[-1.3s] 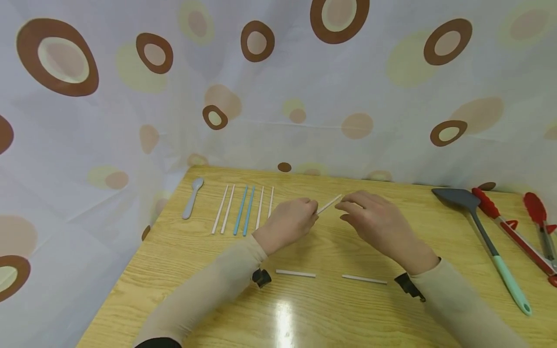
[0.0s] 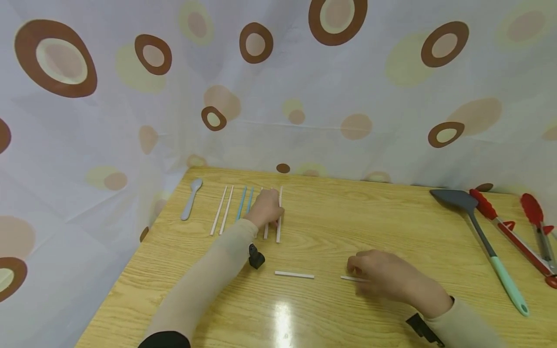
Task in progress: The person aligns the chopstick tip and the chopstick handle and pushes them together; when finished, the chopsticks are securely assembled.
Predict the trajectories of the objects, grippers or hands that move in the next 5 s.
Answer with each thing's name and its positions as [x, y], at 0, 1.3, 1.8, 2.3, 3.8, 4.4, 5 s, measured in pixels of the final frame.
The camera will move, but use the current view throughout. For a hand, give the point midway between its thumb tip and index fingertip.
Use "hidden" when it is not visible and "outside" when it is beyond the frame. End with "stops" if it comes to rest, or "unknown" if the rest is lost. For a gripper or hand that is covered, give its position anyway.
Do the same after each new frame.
full-length white chopstick: [279, 215] [272, 204] stops
white chopstick handle: [294, 275] [294, 275] [294, 275] [304, 263] hidden hidden hidden
white chopstick tip: [358, 279] [349, 269] [348, 255] [350, 254] [342, 207] stops
left hand: [286, 208] [308, 233] [305, 267] [309, 256] [326, 206] [325, 207] [321, 207]
right hand: [355, 279] [354, 266] [355, 256] [357, 252] [355, 210] stops

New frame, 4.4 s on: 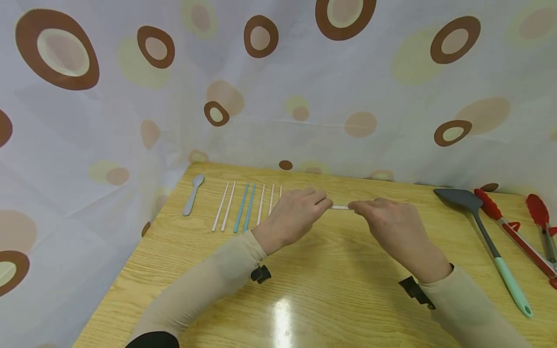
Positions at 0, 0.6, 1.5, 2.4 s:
white chopstick tip: [344, 207] [342, 207] [330, 207] [306, 202]
left hand: [329, 205] [324, 205] [331, 221] [313, 215]
right hand: [360, 208] [363, 206] [341, 196] [309, 192]

